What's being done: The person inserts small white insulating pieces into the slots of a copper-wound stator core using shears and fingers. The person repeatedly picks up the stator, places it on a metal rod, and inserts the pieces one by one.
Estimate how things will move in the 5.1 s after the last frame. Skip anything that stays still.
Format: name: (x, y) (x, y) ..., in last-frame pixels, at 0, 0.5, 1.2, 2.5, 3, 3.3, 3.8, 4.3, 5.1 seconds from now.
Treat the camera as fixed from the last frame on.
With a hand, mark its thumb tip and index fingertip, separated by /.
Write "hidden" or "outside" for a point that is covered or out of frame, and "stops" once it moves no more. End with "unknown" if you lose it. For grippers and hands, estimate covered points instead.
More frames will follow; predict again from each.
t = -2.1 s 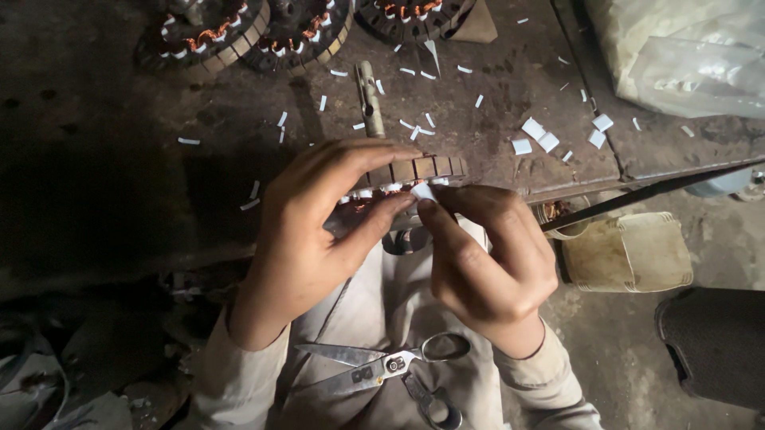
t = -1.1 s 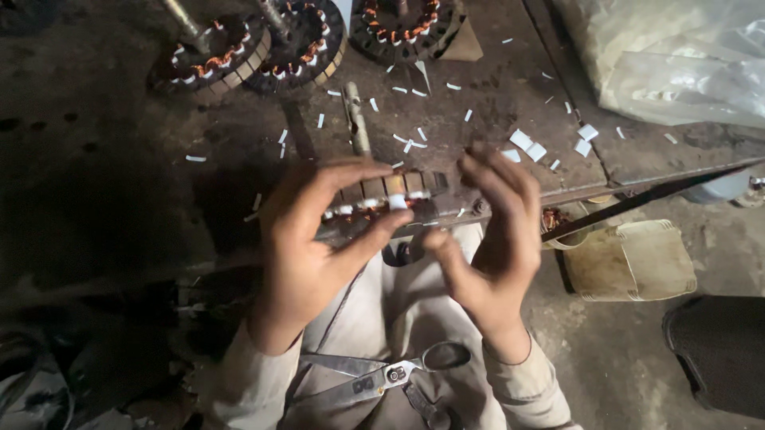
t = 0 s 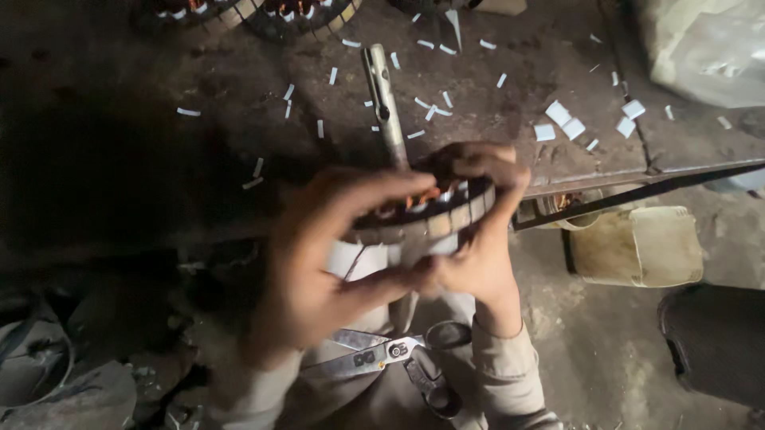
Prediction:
copper-wound stator with tan rim: (412, 209) (432, 154) (80, 168) (20, 35) (88, 30) (90, 50) (83, 46) stops
left hand: (426, 288)/(404, 198) (385, 116)/(396, 78) (46, 103)/outside outside outside outside outside outside outside
right hand: (416, 278)/(472, 166) (517, 171)/(488, 85) (460, 164)/(459, 92) (409, 166)/(434, 112) (398, 170)/(420, 123) (391, 173)/(408, 130) (392, 168)/(410, 135) (381, 177)/(402, 144) (391, 176)/(406, 144)

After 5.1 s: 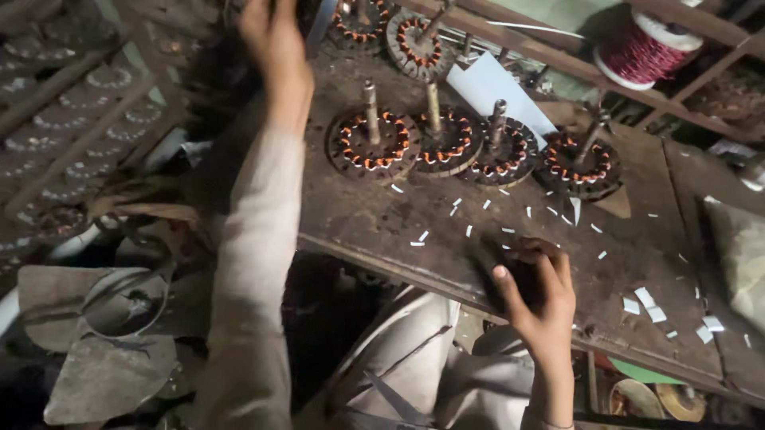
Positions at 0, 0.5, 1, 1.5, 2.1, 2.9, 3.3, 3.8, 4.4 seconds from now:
copper-wound stator with blue-grey rim: (311, 24) (528, 285) (526, 273) (531, 257) (527, 257) (537, 239) stops
metal shears: (400, 408) (400, 408) (400, 408) (400, 408) (400, 408) (400, 408) (399, 428) outside (517, 388)
small white insulating piece: (631, 306) (631, 306) (631, 306) (631, 306) (631, 306) (631, 306) (631, 306) (663, 315) (633, 337)
left hand: outside (506, 241)/(513, 248) (512, 192)/(518, 184) (511, 265)/(530, 253) (504, 263)/(528, 255) (560, 253)/(583, 240) (616, 334)/(637, 312) (654, 315)/(667, 306) (627, 339)/(634, 331)
right hand: (499, 272)/(517, 256) (546, 302)/(583, 259) (542, 276)/(590, 264) (542, 285)/(558, 276) (535, 287)/(546, 282) outside outside outside (494, 376)/(502, 396)

